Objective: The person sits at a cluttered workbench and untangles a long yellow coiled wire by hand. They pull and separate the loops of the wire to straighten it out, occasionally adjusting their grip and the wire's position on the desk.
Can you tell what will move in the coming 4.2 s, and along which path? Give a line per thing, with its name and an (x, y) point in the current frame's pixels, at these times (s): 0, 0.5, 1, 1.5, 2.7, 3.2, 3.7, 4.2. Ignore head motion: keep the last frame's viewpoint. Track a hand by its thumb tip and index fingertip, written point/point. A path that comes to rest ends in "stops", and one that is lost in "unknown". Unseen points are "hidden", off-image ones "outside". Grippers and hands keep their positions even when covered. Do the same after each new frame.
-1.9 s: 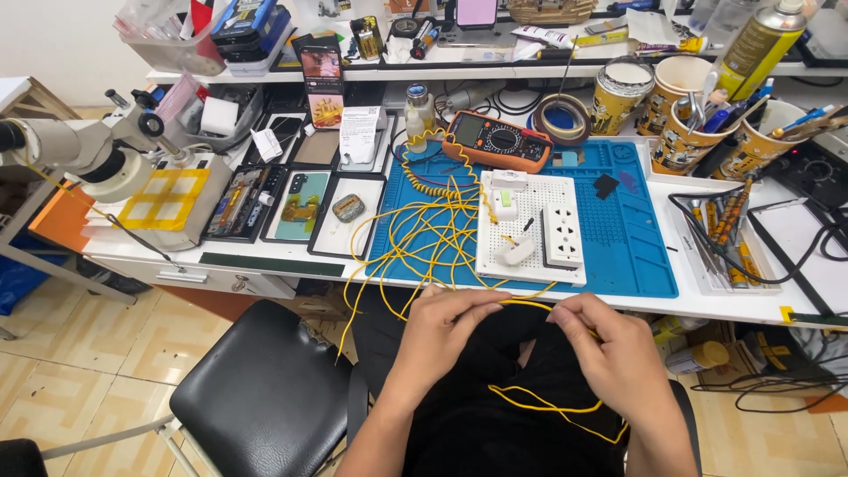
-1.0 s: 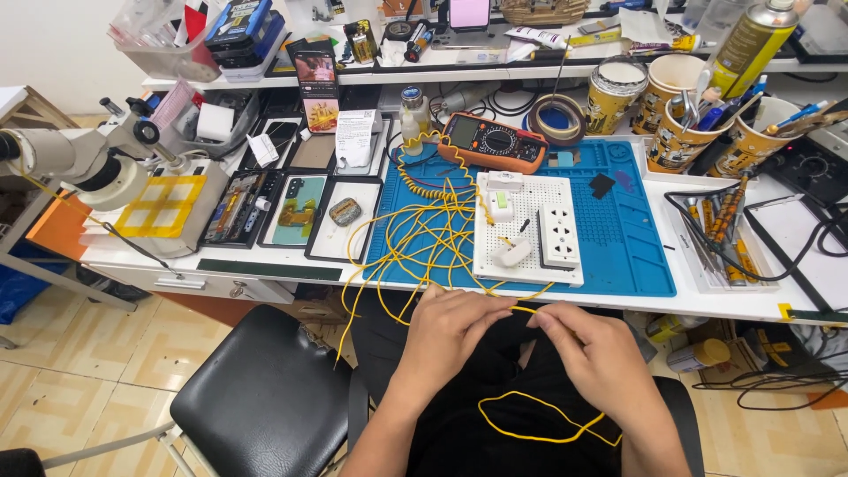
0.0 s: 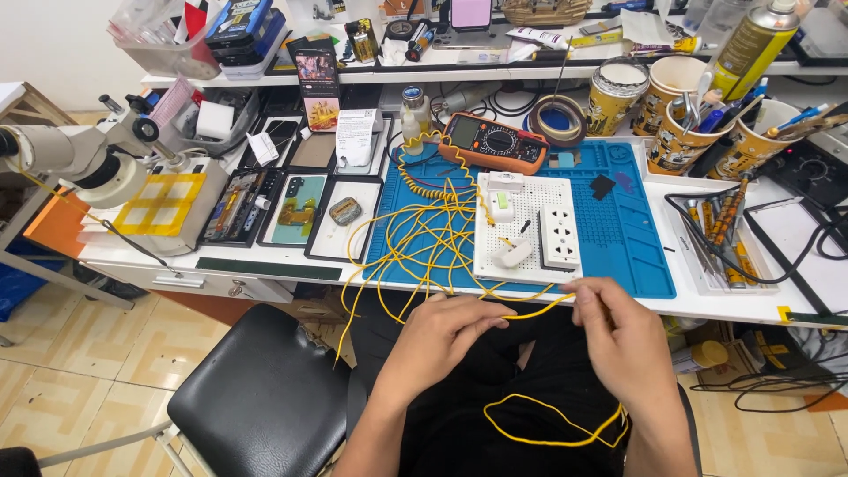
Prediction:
yellow wire: (541, 311) (517, 307) (524, 308) (517, 305) (504, 339) (503, 352) (504, 320) (503, 325)
left hand: (498, 323)/(514, 314) (502, 313)/(507, 302) (493, 312)/(499, 316) (496, 313)/(498, 296) (484, 306)/(495, 319) (494, 318)/(499, 334) (509, 315)/(513, 308) (494, 306)/(504, 314)
right hand: (578, 295)/(567, 294) (544, 314)/(535, 314) (560, 316)/(552, 312) (539, 320)/(517, 301) (514, 349)/(503, 362) (509, 361)/(503, 380) (515, 336)/(506, 350) (514, 339)/(501, 346)

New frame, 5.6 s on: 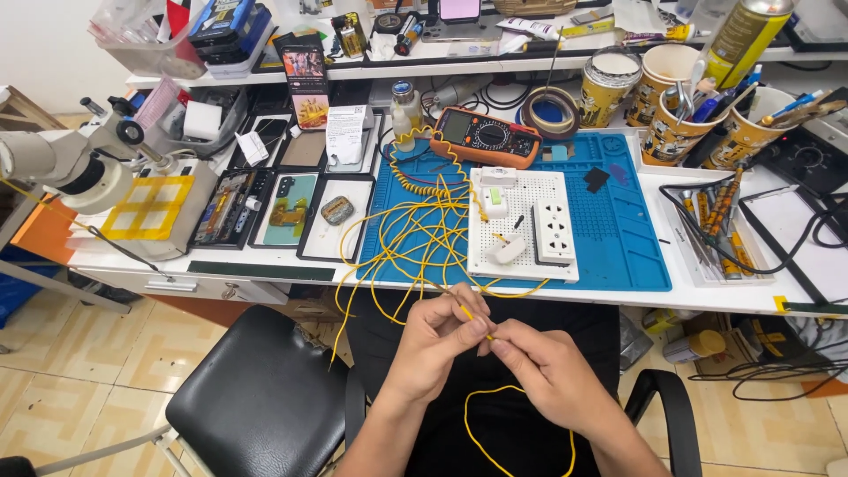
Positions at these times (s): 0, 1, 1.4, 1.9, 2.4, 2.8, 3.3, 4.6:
yellow wire: (488, 337) (482, 337) (457, 328) (429, 364) (544, 336) stops
left hand: (486, 323)/(484, 337) (478, 325)/(480, 333) (427, 305)/(437, 314) (359, 350)/(353, 375) (287, 271)/(293, 302) (253, 207)/(246, 194) (291, 161)/(288, 173) (279, 199)/(270, 196)
right hand: (494, 345)/(482, 352) (490, 350)/(480, 361) (489, 348)/(471, 357) (478, 355)/(476, 369) (492, 360)/(458, 323) (547, 200)/(532, 184) (547, 199)/(529, 188) (549, 195)/(541, 191)

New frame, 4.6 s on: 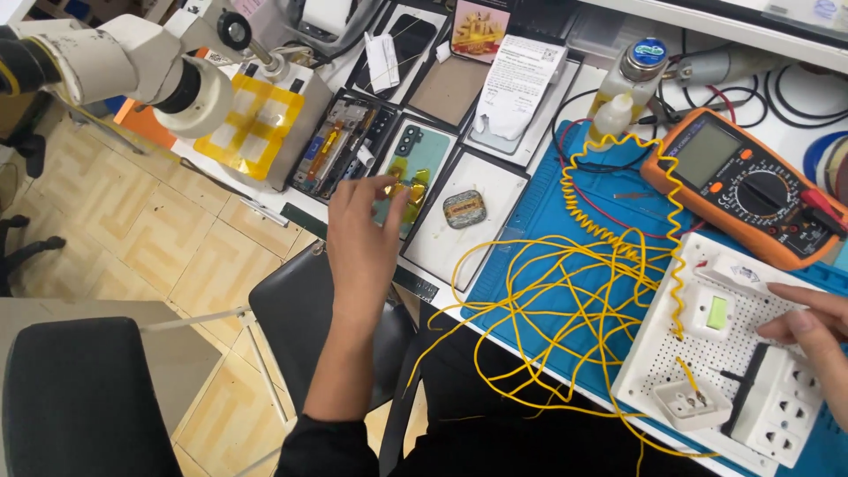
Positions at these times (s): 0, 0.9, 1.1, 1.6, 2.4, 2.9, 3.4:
white printed paper slip: (517, 87) (524, 61) (504, 63) (507, 61) stops
left hand: (406, 193)/(395, 180) (505, 107)/(504, 115) (494, 121)/(483, 116) (515, 146)/(495, 117) (528, 149)/(468, 106) (517, 149)/(474, 109) (503, 140)/(495, 122)
right hand: (789, 304)/(773, 279) (797, 329)/(772, 297) (795, 334)/(773, 300) (790, 339)/(768, 304) (780, 335)/(752, 305) (778, 338)/(751, 303) (784, 343)/(756, 303)

